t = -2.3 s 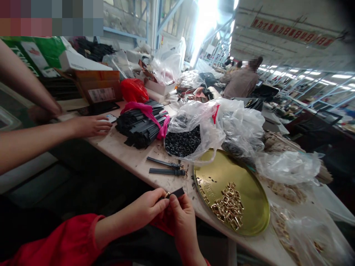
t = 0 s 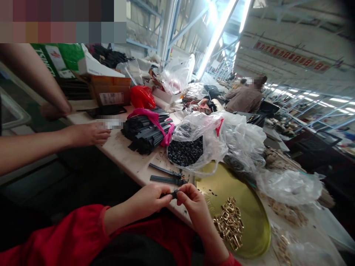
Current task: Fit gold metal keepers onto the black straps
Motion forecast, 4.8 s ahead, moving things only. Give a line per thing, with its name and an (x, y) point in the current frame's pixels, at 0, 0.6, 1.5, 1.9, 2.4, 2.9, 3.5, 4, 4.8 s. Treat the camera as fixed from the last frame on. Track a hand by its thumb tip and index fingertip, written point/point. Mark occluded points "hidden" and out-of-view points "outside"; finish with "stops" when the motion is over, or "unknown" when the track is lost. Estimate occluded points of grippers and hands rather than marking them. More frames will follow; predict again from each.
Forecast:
black strap with gold buckle: (172, 195) (171, 206) (167, 205) (164, 219) (161, 230) (159, 244) (160, 239) (159, 231) (167, 207)
left hand: (173, 196)/(171, 205) (170, 203)/(168, 198) (172, 200)/(170, 201) (164, 217)/(171, 216) (159, 231)/(173, 220) (157, 247)/(172, 239) (162, 241)/(166, 239) (162, 234)/(156, 246) (169, 204)/(171, 210)
right hand: (178, 191)/(179, 190) (179, 200)/(174, 201) (172, 199)/(170, 202) (170, 214)/(169, 216) (168, 232)/(165, 229) (160, 252)/(168, 245) (167, 241)/(168, 243) (165, 229)/(167, 231) (174, 204)/(167, 200)

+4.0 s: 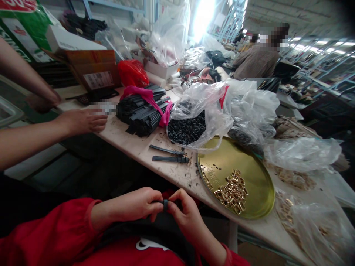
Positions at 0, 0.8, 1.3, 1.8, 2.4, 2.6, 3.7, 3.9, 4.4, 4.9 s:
black strap with gold buckle: (165, 204) (171, 184) (159, 157) (163, 154) (166, 154) stops
black strap: hidden hidden hidden (124, 106) (165, 156) (168, 151) (183, 154) (181, 164) (187, 172) (187, 165)
pile of gold metal buckles: (233, 192) (233, 192) (233, 192) (233, 192) (233, 192) (233, 192) (233, 192) (233, 192) (232, 186) (223, 173)
left hand: (165, 207)/(160, 216) (170, 181)/(173, 186) (148, 118)/(150, 118) (133, 123)/(134, 124) (172, 151)/(175, 151) (172, 146)/(175, 145) (176, 156)/(173, 164) (176, 166)/(171, 173) (188, 175)/(186, 179) (188, 166)/(182, 172)
right hand: (169, 202)/(170, 204) (175, 180)/(169, 178) (173, 160)/(169, 152) (171, 159)/(172, 149) (190, 133)/(189, 133) (192, 130)/(192, 132) (195, 149)/(193, 151) (192, 161)/(191, 161) (223, 195)/(233, 186) (217, 174)/(221, 168)

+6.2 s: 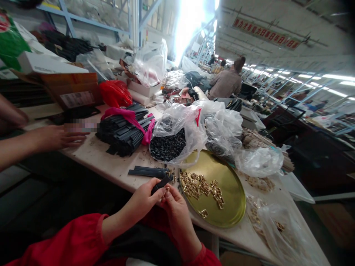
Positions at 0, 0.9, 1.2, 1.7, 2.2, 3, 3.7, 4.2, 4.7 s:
black strap: (161, 185) (160, 196) (160, 193) (159, 195) (159, 194) (152, 179) (152, 167) (156, 175) (158, 190)
gold metal buckle: (166, 190) (163, 193) (158, 192) (158, 197) (153, 199) (159, 177) hidden hidden hidden
left hand: (165, 190)/(166, 189) (161, 197)/(161, 204) (158, 198)/(159, 204) (157, 202)/(154, 206) (158, 198)/(153, 205) (153, 181)/(152, 185) (152, 166)/(152, 171) (156, 176)/(154, 184) (155, 193)/(156, 185)
right hand: (165, 191)/(163, 185) (166, 188)/(168, 180) (161, 194)/(161, 191) (160, 196)/(163, 195) (160, 195)/(157, 199) (167, 165)/(165, 169) (170, 151)/(169, 153) (161, 172)/(159, 176) (166, 183)/(159, 191)

